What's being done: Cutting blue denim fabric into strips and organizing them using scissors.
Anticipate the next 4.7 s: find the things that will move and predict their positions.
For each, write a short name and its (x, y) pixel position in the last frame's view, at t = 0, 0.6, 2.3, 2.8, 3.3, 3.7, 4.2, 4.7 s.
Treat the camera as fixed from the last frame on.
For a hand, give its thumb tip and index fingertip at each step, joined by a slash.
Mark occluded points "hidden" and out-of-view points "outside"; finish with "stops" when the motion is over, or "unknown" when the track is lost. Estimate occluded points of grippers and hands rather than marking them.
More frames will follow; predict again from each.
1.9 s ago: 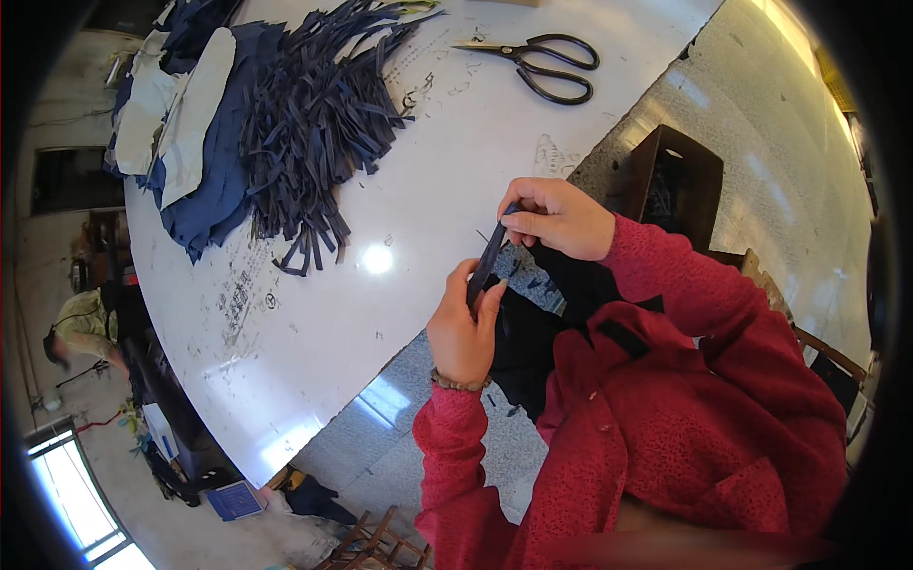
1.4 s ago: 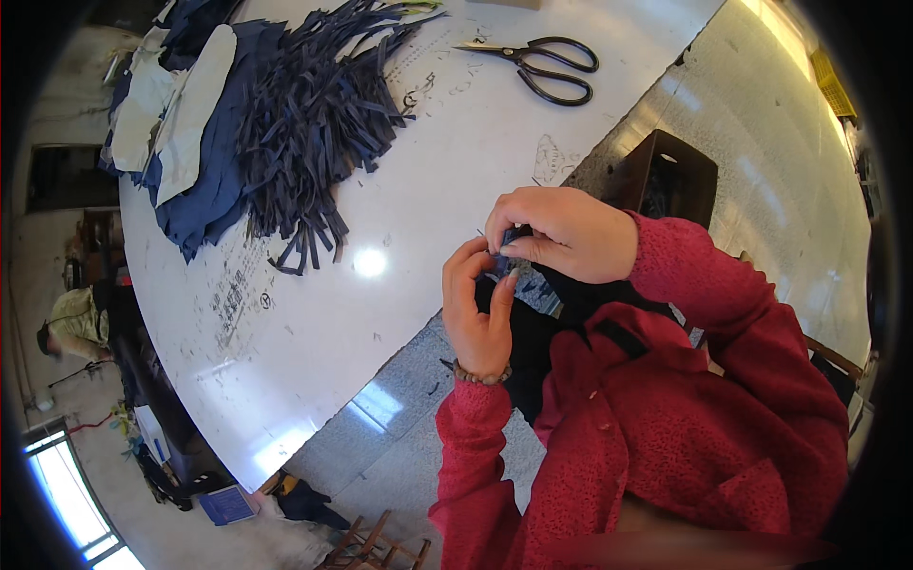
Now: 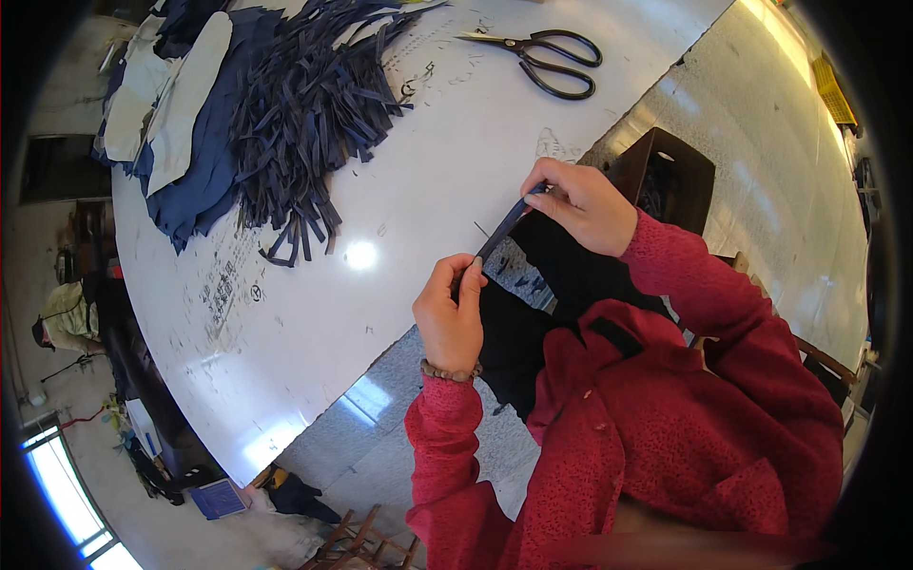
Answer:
black-handled scissors: (522, 48) (522, 48) (558, 294) (551, 291) (545, 286) (548, 265) (538, 242) (554, 188)
bunch of long blue denim strips: (502, 229) (501, 222) (496, 234) (496, 235) (488, 244) (490, 266) (531, 293) (519, 270)
left hand: (475, 266)/(473, 263) (474, 251)/(472, 254) (477, 249)/(477, 250) (478, 248)/(479, 249) (477, 247)/(476, 250) (483, 274)/(486, 274) (521, 298)/(523, 292) (502, 301)/(490, 284)
right hand: (535, 202)/(532, 196) (546, 193)/(549, 183) (568, 331)/(564, 299) (551, 318)/(550, 297) (540, 308)/(552, 290) (547, 308)/(548, 272) (539, 288)/(534, 250) (548, 238)/(549, 199)

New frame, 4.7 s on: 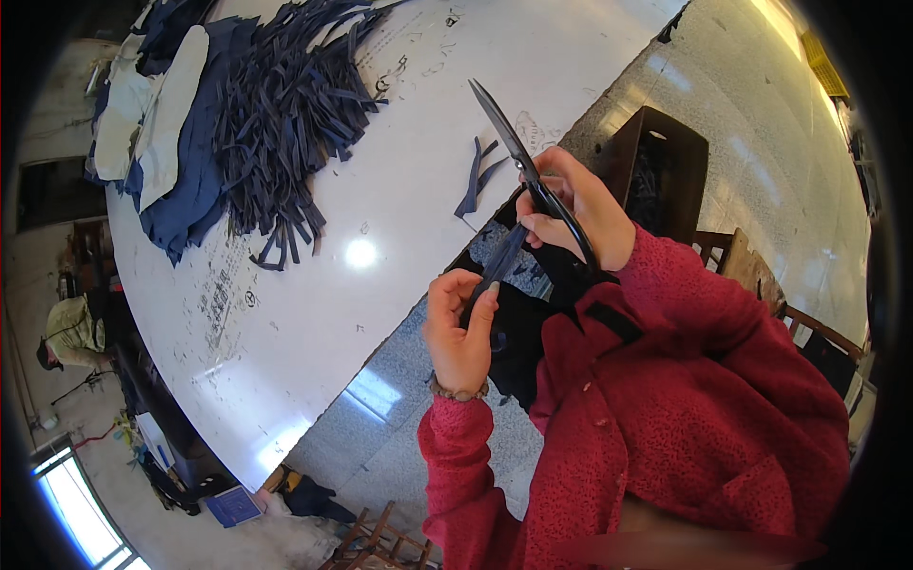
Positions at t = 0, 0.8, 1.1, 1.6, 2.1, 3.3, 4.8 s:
black-handled scissors: (531, 172) (539, 174) (534, 172) (540, 110) (503, 151) (540, 266) (527, 269)
bunch of long blue denim strips: (502, 258) (508, 251) (509, 251) (492, 162) (485, 211) (484, 211) (468, 231)
short blue denim strip pieces: (475, 178) (475, 178) (475, 178) (447, 158) (401, 102) stops
left hand: (488, 291)/(475, 275) (479, 279)/(471, 277) (487, 284)/(482, 280) (462, 187)/(455, 185) (454, 239)/(451, 235) (456, 241)/(453, 241) (458, 233)/(458, 233)
right hand: (529, 223)/(528, 184) (537, 230)/(535, 180) (536, 228)/(532, 178) (529, 144)/(532, 105) (519, 181)/(522, 141) (540, 300)/(544, 266) (514, 289)/(532, 278)

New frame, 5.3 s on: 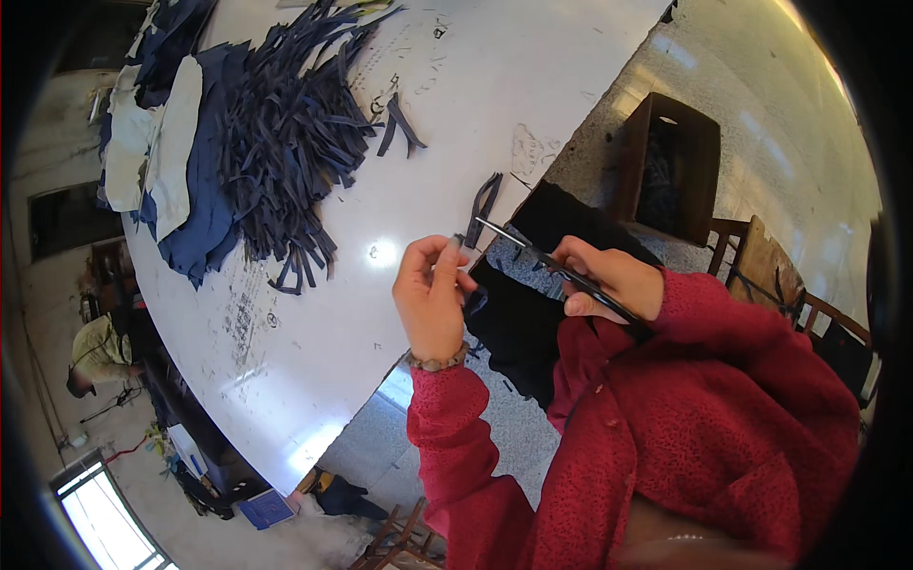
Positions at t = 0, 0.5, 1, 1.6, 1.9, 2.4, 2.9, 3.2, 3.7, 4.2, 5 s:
black-handled scissors: (549, 261) (547, 189) (550, 186) (551, 171) (550, 173) (556, 177) (546, 240) (549, 239) (551, 296) (538, 290) (564, 245)
bunch of long blue denim strips: (472, 292) (519, 253) (520, 260) (507, 250) (506, 239) (494, 226) (492, 226) (490, 232) (483, 239) (479, 247) (474, 262)
left hand: (450, 245)/(453, 244) (507, 250)/(507, 246) (504, 283)/(505, 273) (479, 277)/(475, 272) (477, 270)/(478, 266) (473, 255)/(472, 255) stops
right hand: (563, 316)/(559, 268) (536, 253)/(531, 201) (547, 248)/(538, 201) (545, 222)/(540, 177) (544, 214)/(542, 170) (554, 207)/(565, 168) (541, 268)/(550, 251) (545, 265)/(551, 251) (550, 327)/(558, 297) (525, 314)/(544, 296) (572, 286)/(567, 258)

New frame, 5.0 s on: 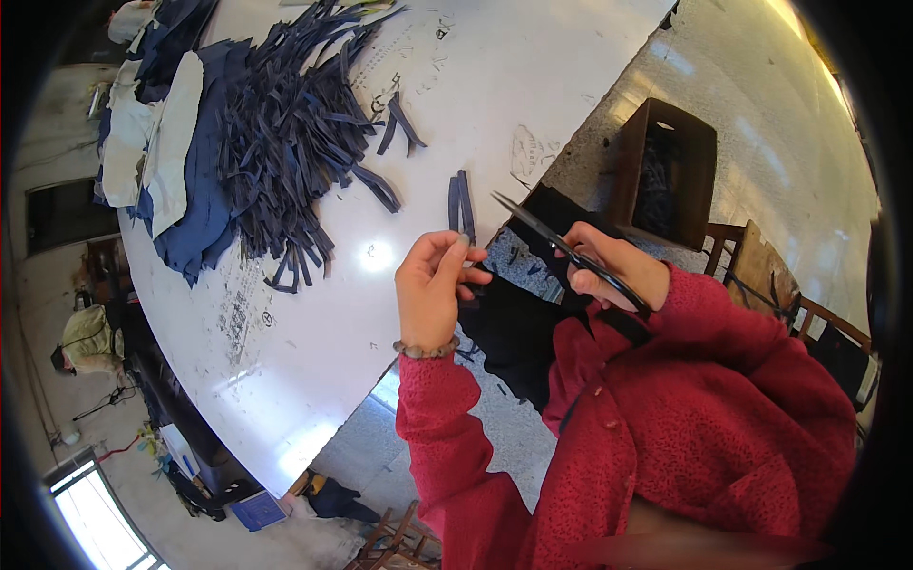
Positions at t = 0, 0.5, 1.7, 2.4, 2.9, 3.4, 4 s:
black-handled scissors: (562, 247) (545, 185) (539, 158) (514, 164) (544, 251) (547, 250) (550, 296)
bunch of long blue denim strips: (471, 264) (486, 244) (498, 245) (492, 231) (490, 229) (488, 233) (492, 225)
left hand: (458, 243)/(461, 242) (476, 249)/(481, 244) (474, 276)/(466, 269) (467, 257)/(465, 257) stops
right hand: (571, 287)/(565, 260) (536, 253)/(533, 201) (537, 208)/(528, 165) (529, 194)/(532, 157) (537, 280)/(549, 254) (539, 278)/(552, 257) (545, 327)/(557, 300)

